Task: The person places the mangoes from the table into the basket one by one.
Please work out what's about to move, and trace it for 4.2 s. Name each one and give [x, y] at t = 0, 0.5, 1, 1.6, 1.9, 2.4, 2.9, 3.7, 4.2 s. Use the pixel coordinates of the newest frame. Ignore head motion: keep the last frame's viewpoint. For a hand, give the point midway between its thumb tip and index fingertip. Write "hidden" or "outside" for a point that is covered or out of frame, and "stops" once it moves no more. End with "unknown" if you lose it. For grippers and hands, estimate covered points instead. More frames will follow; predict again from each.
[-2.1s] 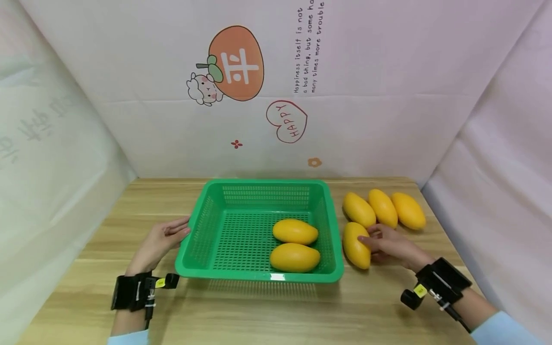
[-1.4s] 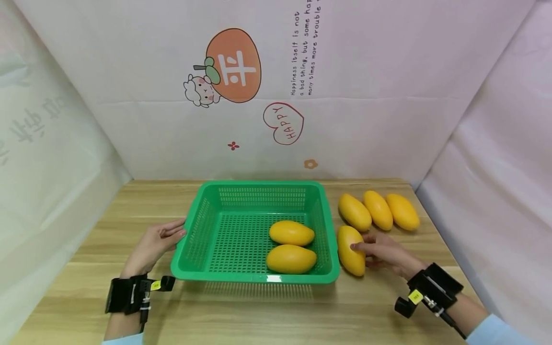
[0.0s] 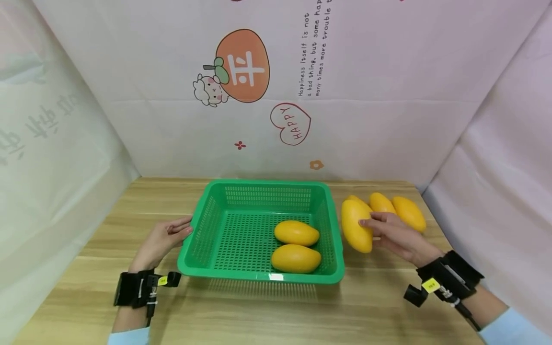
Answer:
yellow mango: [356, 225] [354, 217] [349, 210] [339, 205] [334, 203] [324, 198] [315, 195] [304, 197] [300, 197]
right hand: [366, 218] [361, 210] [356, 203] [346, 198] [341, 197] [331, 191] [322, 188] [307, 191] [302, 192]

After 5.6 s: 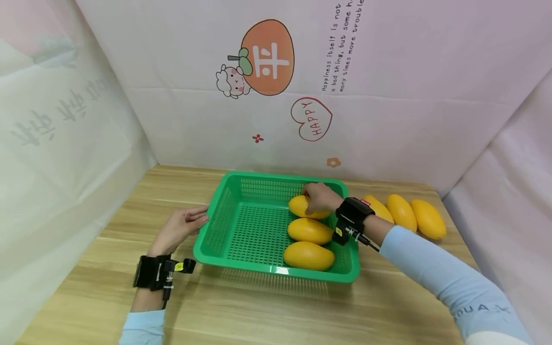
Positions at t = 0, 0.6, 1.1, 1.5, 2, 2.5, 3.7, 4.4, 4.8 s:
right hand: [308, 204] [308, 206] [319, 199] [334, 197] [349, 200] [369, 198] [380, 206] [370, 213] [370, 213]

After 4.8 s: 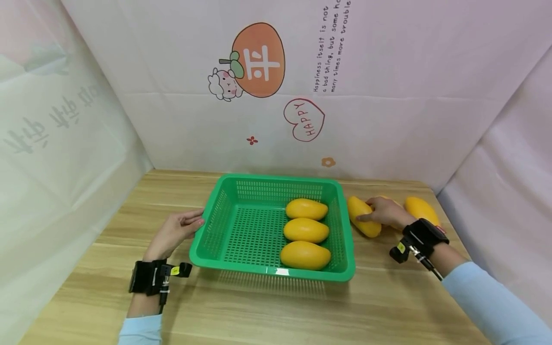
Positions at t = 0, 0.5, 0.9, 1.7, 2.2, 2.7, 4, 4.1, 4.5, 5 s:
yellow mango: [364, 217] [364, 214] [365, 212] [364, 207] [363, 204] [356, 199] [329, 198] [327, 199] [319, 200] [307, 202]
right hand: [365, 211] [367, 209] [368, 207] [366, 201] [365, 199] [356, 196] [329, 196] [328, 197] [319, 197] [308, 200]

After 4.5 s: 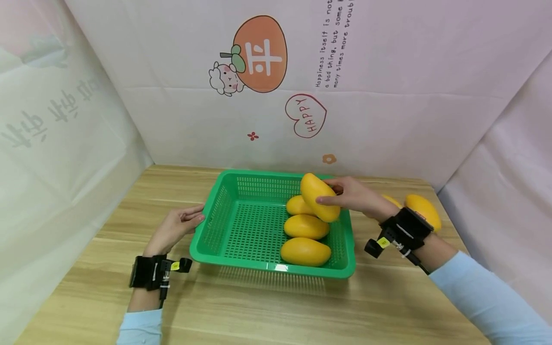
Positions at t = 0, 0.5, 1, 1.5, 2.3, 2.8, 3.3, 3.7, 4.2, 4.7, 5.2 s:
yellow mango: [320, 197] [308, 200] [301, 201] [295, 200] [286, 201] [279, 206] [271, 212] [268, 218] [262, 228] [259, 238] [257, 246]
right hand: [320, 194] [309, 197] [303, 196] [296, 196] [287, 197] [280, 204] [272, 210] [268, 215] [263, 222] [259, 234] [257, 246]

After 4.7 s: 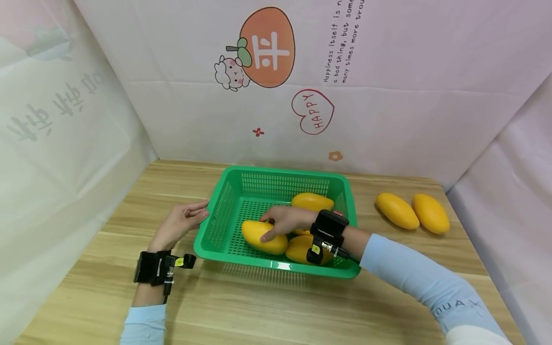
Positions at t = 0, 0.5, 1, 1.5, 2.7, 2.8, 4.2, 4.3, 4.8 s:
right hand: [264, 232] [261, 245] [262, 243] [263, 238] [289, 224] [290, 224] [326, 216] [328, 214] [342, 211]

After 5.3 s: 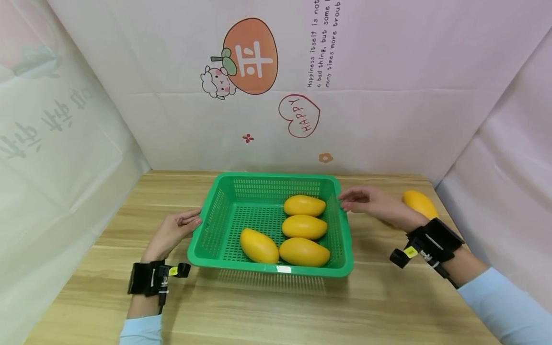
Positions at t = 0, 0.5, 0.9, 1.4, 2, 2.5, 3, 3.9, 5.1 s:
yellow mango: [387, 208] [387, 208] [387, 208] [387, 208] [382, 210] [381, 212] [381, 212] [380, 205] [370, 199]
right hand: [347, 204] [363, 196] [379, 191] [388, 195] [381, 201] [381, 205] [380, 206] [381, 195] [369, 190]

